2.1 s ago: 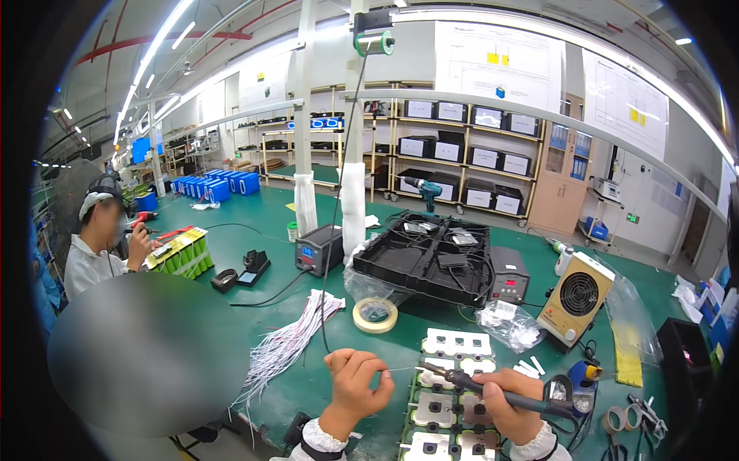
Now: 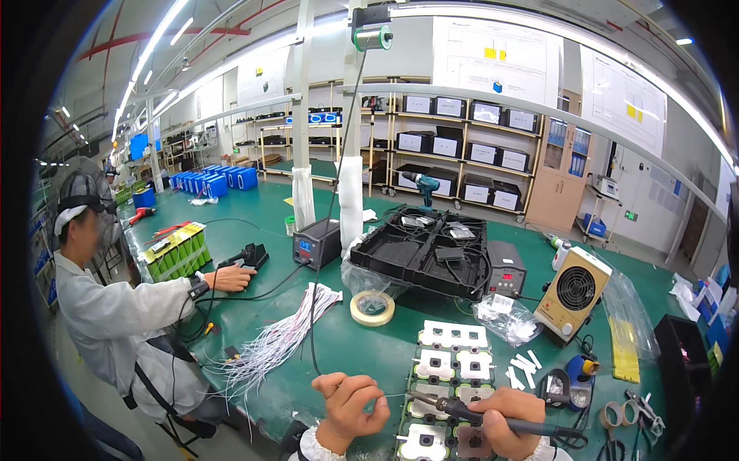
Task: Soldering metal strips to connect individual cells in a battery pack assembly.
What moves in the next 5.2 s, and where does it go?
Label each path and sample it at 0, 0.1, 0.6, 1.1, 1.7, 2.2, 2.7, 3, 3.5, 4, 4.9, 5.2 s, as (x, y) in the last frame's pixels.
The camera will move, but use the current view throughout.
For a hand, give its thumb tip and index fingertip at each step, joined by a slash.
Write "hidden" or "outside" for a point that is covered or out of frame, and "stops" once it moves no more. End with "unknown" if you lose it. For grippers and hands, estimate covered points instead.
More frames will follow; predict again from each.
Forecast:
soldering iron: (485, 418) (486, 418) (483, 420) (483, 420) (484, 421) (489, 423) (483, 459) stops
solder wire in black sleeve: (313, 317) (310, 316) (315, 319) (323, 317) (323, 316) (311, 318) (324, 346) (331, 348) (332, 349) (336, 348) (325, 348) (332, 349)
left hand: (377, 399)/(376, 398) (377, 398)/(376, 397) (381, 399)/(379, 399) (386, 399)/(386, 398) (382, 393)/(382, 390) (373, 390)/(375, 391) (376, 435)/(372, 432) (383, 433)/(379, 432) (387, 435)/(383, 433) (389, 434)/(386, 433) (380, 432)/(376, 431) (384, 434)/(380, 433)
right hand: (488, 414)/(476, 412) (483, 414)/(472, 410) (483, 415)/(473, 412) (483, 415)/(472, 410) (483, 416)/(472, 412) (492, 418)/(481, 414) (490, 460)/(482, 453) (487, 460)/(479, 452) (486, 460)/(478, 453) (488, 459)/(480, 453) (493, 459)/(482, 450) (486, 460)/(478, 452)

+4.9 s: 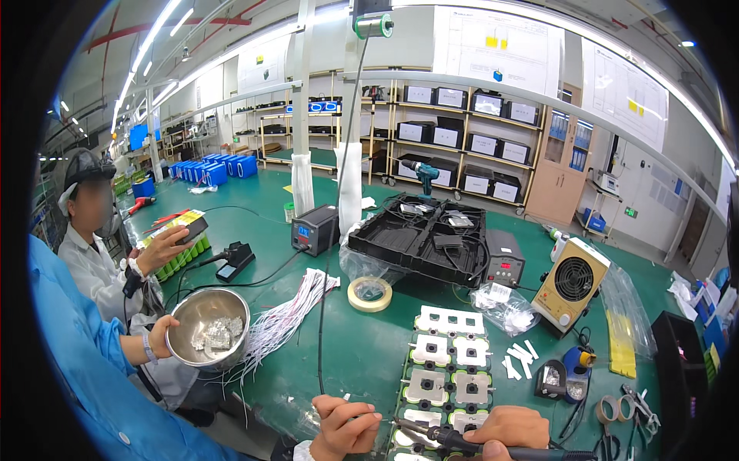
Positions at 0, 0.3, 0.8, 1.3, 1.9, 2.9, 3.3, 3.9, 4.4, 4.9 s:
soldering iron: (479, 446) (474, 447) (472, 448) (493, 438) (580, 414) (606, 378) stops
solder wire in black sleeve: (321, 332) (328, 333) (328, 333) (310, 325) (325, 317) (329, 310) (333, 309) (333, 313) stops
left hand: (375, 418)/(371, 417) (379, 421)/(375, 419) (379, 418)/(376, 420) (364, 404)/(356, 406) (359, 396)/(354, 397) (358, 392)/(353, 392) (362, 392)/(356, 391) (368, 394)/(362, 393) stops
right hand: (488, 447)/(478, 437) (482, 448)/(473, 439) (483, 447)/(473, 439) (504, 436)/(493, 426) (577, 403)/(575, 397) (540, 392)/(569, 379) (549, 368)/(549, 365) (550, 365)/(551, 364) (565, 347)/(566, 346) (548, 315)/(550, 319)

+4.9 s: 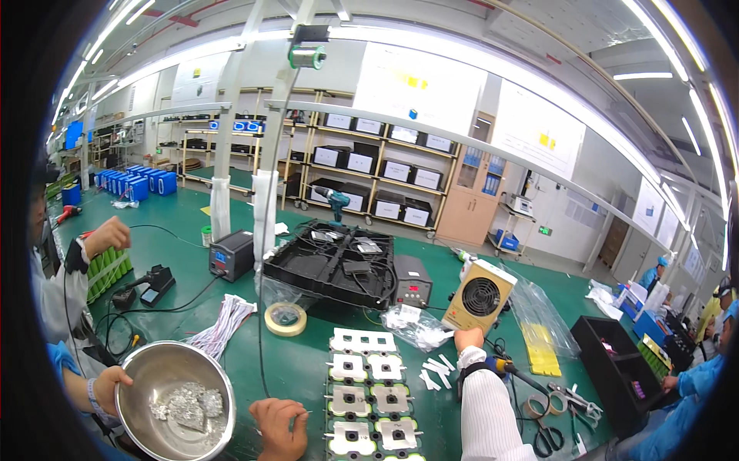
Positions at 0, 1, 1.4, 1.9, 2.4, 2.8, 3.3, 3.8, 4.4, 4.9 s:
small black solder waste tray: (468, 386) (464, 382) (452, 430) (245, 458) (229, 426) (445, 378) (470, 393) (469, 387) stops
left hand: (303, 413)/(297, 411) (296, 412)/(292, 411) (303, 412)/(298, 409) (317, 409)/(313, 406) (316, 411)/(313, 408) (314, 411)/(309, 407) (296, 411)/(293, 410) (303, 406)/(300, 402) (305, 403)/(302, 398) (299, 404)/(294, 401)
right hand: (461, 330)/(463, 334) (455, 402)/(482, 383) (458, 460)/(485, 415) outside/(261, 447) (274, 459)/(231, 432) (479, 384)/(465, 364) (458, 409)/(485, 393) (467, 401)/(477, 387) (467, 392)/(476, 378) (473, 398)/(472, 384)

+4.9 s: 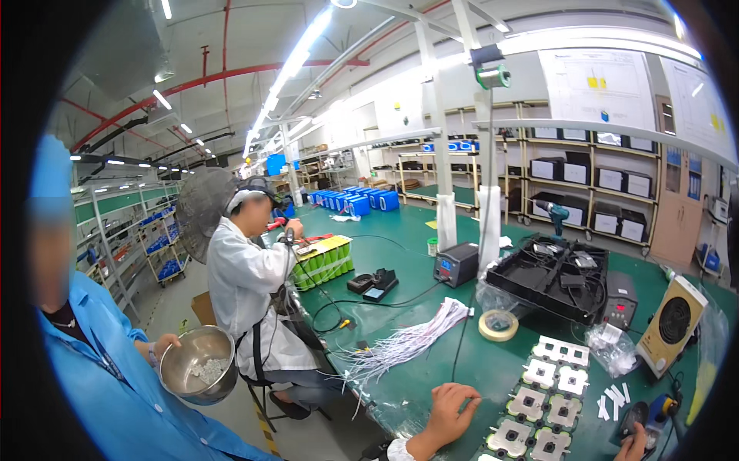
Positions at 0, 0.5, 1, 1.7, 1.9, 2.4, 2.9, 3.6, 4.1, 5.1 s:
soldering iron: (677, 425) (677, 425) (677, 425) (677, 425) (677, 425) (677, 425) (677, 425) (640, 455) outside outside
solder wire in black sleeve: (465, 323) (432, 347) (446, 371) (497, 380) (474, 376) (446, 364) (417, 358) (418, 374) (425, 370) (428, 366)
left hand: (479, 401)/(477, 398) (430, 430)/(429, 430) outside outside outside outside outside outside outside outside
right hand: (627, 438)/(635, 422) (618, 444)/(627, 433) (619, 443)/(627, 433) outside outside outside outside/(647, 454) (641, 450)/(651, 442) unknown

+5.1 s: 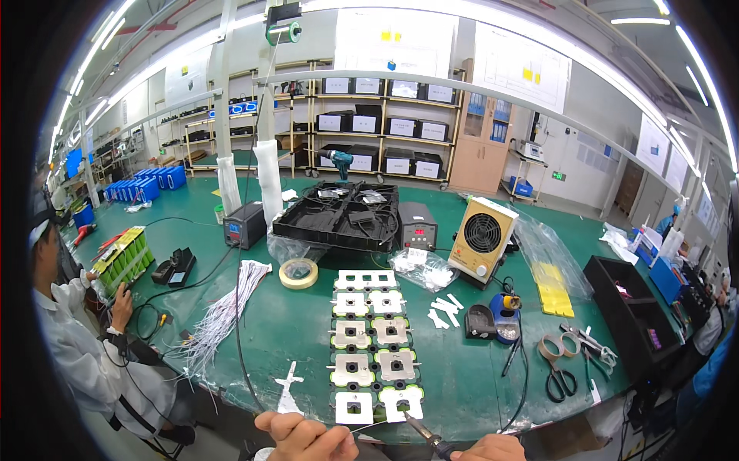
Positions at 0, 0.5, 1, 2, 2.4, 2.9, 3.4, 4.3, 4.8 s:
soldering iron: (445, 448) (442, 447) (444, 449) (438, 445) (433, 445) (437, 442) (433, 441) (383, 447) (384, 448)
solder wire in black sleeve: (238, 328) (243, 330) (248, 330) (250, 323) (248, 327) (260, 326) (258, 332) (232, 334) (242, 329)
left hand: (344, 430)/(338, 438) (349, 431)/(343, 438) (355, 428)/(348, 436) (354, 424)/(359, 426) (367, 429)/(360, 434) (369, 431)/(366, 433) (369, 429)/(365, 433) (328, 426)/(326, 427) (334, 424)/(332, 426)
right hand: outside/(459, 459) outside/(458, 458) outside/(459, 458) outside/(456, 459) outside/(452, 460) (460, 458)/(463, 455) outside/(458, 460) outside/(410, 460) outside

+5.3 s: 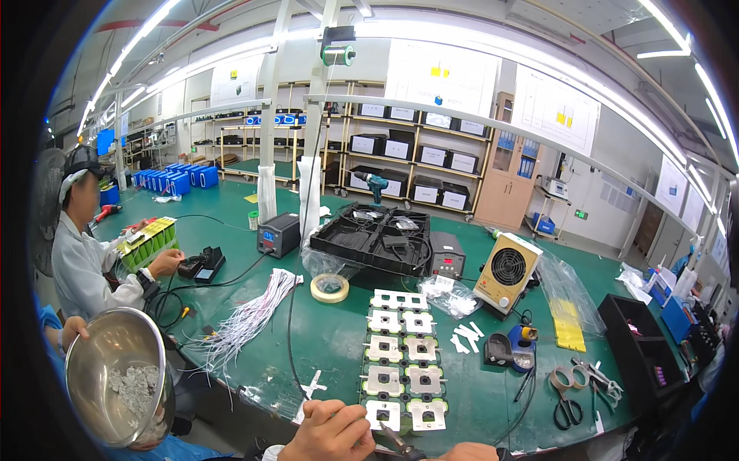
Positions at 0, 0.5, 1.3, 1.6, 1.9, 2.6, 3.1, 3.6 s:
soldering iron: (410, 452) (409, 453) (415, 449) (481, 424) (526, 388) (550, 349) stops
solder wire in black sleeve: (289, 328) (292, 329) (289, 326) (305, 300) stops
left hand: (364, 429)/(363, 427) (363, 430)/(364, 427) (339, 416)/(341, 414) (313, 378)/(310, 376) (314, 384)/(314, 373) (305, 379)/(301, 377) (291, 341)/(282, 341) (307, 335)/(292, 331)
right hand: outside outside outside (498, 432)/(486, 426) (517, 372)/(518, 369) (485, 370)/(487, 361) (458, 394)/(459, 391) (458, 402)/(459, 393)

